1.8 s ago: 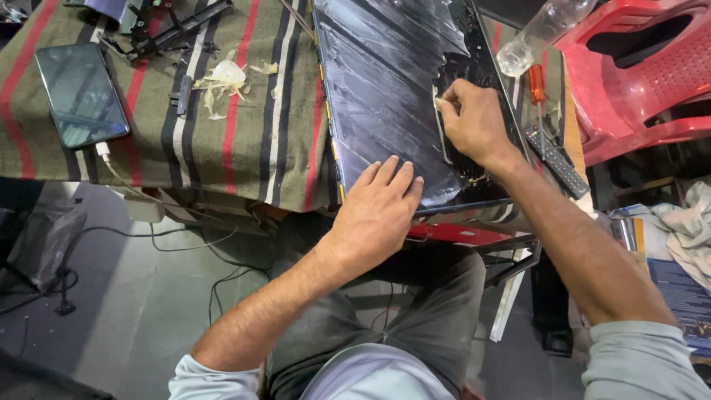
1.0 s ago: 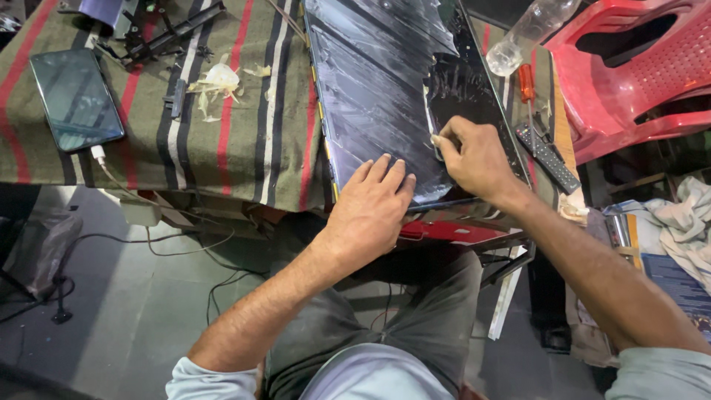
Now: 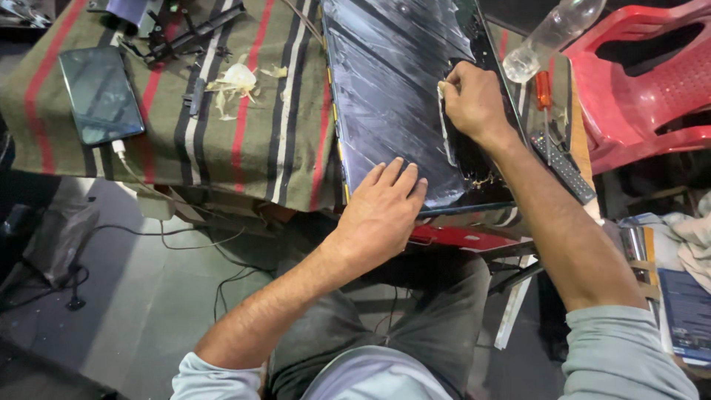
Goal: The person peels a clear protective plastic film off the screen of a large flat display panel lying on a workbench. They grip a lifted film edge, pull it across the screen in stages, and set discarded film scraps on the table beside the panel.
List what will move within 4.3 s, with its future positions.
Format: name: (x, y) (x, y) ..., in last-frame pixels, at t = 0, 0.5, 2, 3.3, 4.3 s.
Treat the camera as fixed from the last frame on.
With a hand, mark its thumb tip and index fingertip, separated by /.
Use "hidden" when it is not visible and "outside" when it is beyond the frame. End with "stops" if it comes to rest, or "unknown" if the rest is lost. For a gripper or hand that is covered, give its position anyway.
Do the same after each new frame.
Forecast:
small razor blade: (441, 88) (442, 111) (461, 137) (454, 104) (452, 102)
thin clear film strip: (444, 128) (444, 128) (444, 128) (438, 115) (435, 114)
left hand: (408, 214)/(419, 179) (407, 214)/(419, 178) (411, 220)/(417, 176) (433, 96)/(436, 96) (425, 94)/(424, 94)
right hand: (438, 78)/(447, 82) (444, 108)/(452, 110) (462, 136)/(466, 140) (454, 96)/(454, 105) (450, 93)/(452, 103)

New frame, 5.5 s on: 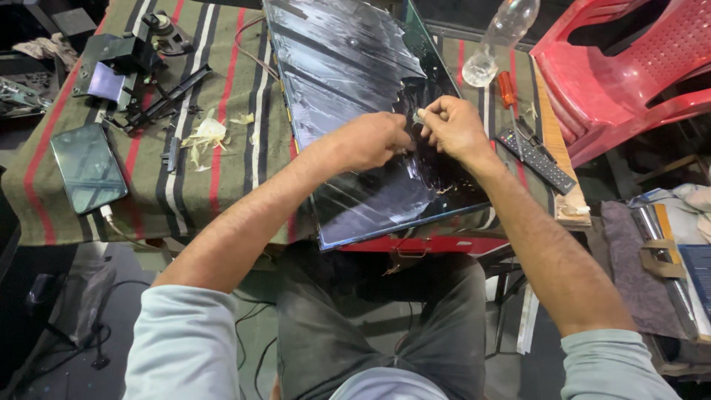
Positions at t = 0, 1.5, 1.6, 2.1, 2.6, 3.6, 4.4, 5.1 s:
small razor blade: (420, 116) (422, 125) (421, 127) (432, 124) (431, 123) (430, 121) (430, 121) (442, 116)
thin clear film strip: (407, 153) (402, 144) (400, 141) (392, 125) (377, 98) (403, 163) (400, 167) (227, 132)
left hand: (390, 152)/(410, 150) (395, 139)/(393, 134) (396, 136)/(392, 131) (389, 112)/(387, 107) (373, 84)/(369, 84) (399, 161)/(398, 158) (387, 163)/(390, 159) (236, 95)/(244, 98)
right hand: (417, 109)/(422, 116) (427, 119)/(415, 114) (426, 121)/(415, 117) (425, 125)/(416, 120) (423, 124)/(416, 120) (417, 121)/(412, 117) (418, 121)/(411, 118) (432, 115)/(425, 114)

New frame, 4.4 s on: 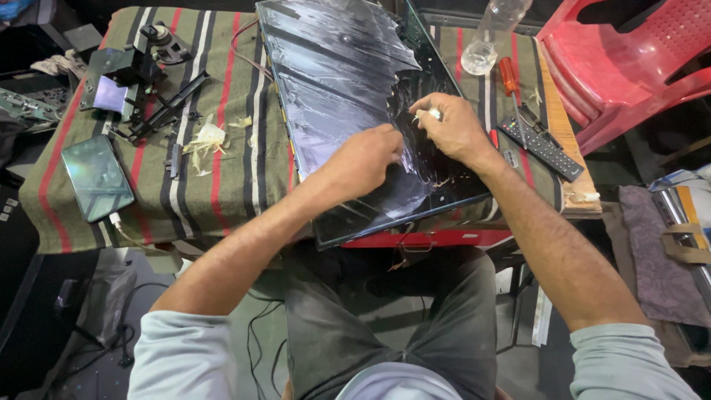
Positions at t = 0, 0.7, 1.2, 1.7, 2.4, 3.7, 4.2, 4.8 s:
small razor blade: (431, 113) (444, 107) (440, 106) (444, 97) (448, 96) (443, 91) (439, 92) (425, 83)
thin clear film strip: (402, 161) (229, 136) (225, 136) hidden hidden hidden hidden hidden
left hand: (388, 158)/(391, 154) (235, 99)/(243, 102) (234, 113)/(220, 115) (229, 103)/(219, 108) (219, 113)/(223, 102) (290, 32)/(274, 26) (299, 41)/(281, 29) (313, 48)/(294, 29)
right hand: (418, 114)/(412, 111) (433, 107)/(426, 106) (434, 106)/(425, 99) (440, 93)/(440, 94) (441, 88)/(445, 86) (438, 89)/(444, 86) (430, 83)/(439, 85) (417, 79)/(429, 78)

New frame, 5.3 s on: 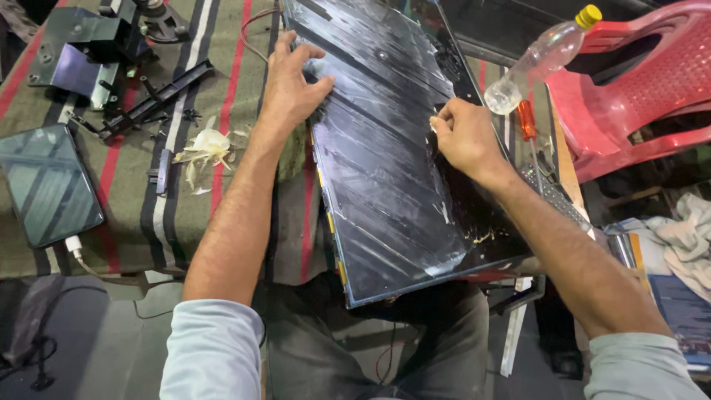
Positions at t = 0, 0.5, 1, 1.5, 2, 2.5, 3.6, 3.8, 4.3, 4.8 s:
small razor blade: (434, 123) (454, 120) (439, 115) (427, 111) (416, 109) (415, 115) (430, 129) (426, 127) stops
long clear film strip: hidden hidden hidden (416, 123) (411, 121) (410, 115) (412, 118) (406, 116) (401, 115) (405, 112)
left hand: (343, 70)/(330, 38) (346, 71)/(334, 41) (346, 73)/(334, 56) (416, 113)/(412, 101) (409, 103)/(415, 100) (418, 98)/(421, 95) (413, 104)/(409, 99) (419, 108)/(411, 98) (415, 100)/(403, 100) (417, 114)/(401, 100)
right hand: (433, 120)/(441, 122) (447, 109)/(453, 119) (431, 103)/(440, 113) (421, 106)/(430, 111) (411, 100)/(414, 120) (403, 115)/(414, 121) (434, 121)/(431, 127) (429, 118)/(429, 127) (425, 121)/(428, 131) (425, 122)/(429, 132)

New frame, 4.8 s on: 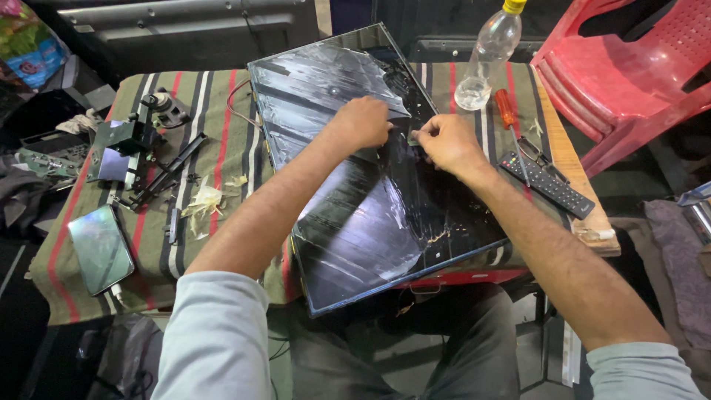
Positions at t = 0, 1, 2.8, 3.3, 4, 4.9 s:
small razor blade: (413, 137) (416, 137) (377, 137) (424, 121) (409, 119) (414, 122)
long clear film strip: (390, 128) (378, 110) hidden (246, 181) (205, 186) (205, 186)
left hand: (401, 127)/(385, 118) (392, 96)/(377, 110) (214, 8)/(206, 20) (258, 175)/(248, 178) (307, 161)/(301, 151) (392, 209)/(379, 168)
right hand: (412, 132)/(420, 141) (411, 134)/(421, 142) (376, 136)/(380, 133) (417, 116)/(425, 122) (402, 111)/(413, 112) (408, 112)/(419, 113)

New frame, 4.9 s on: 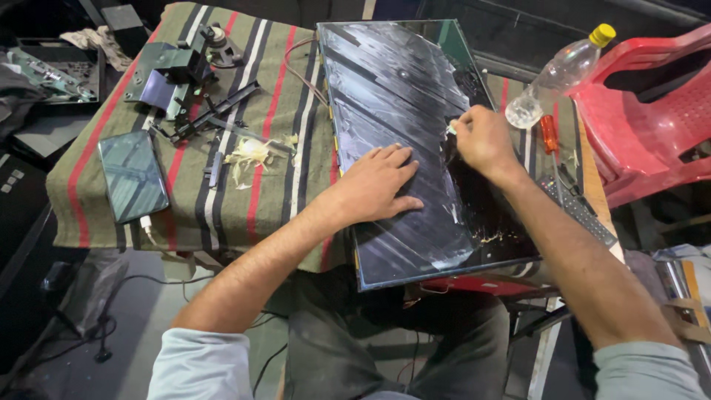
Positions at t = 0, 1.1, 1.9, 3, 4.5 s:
small razor blade: (452, 127) (445, 141) (452, 124) stops
right hand: (450, 116)/(460, 119) (447, 134)/(456, 136) (449, 120)/(459, 123) (447, 116)/(456, 119) (448, 123)/(456, 127)

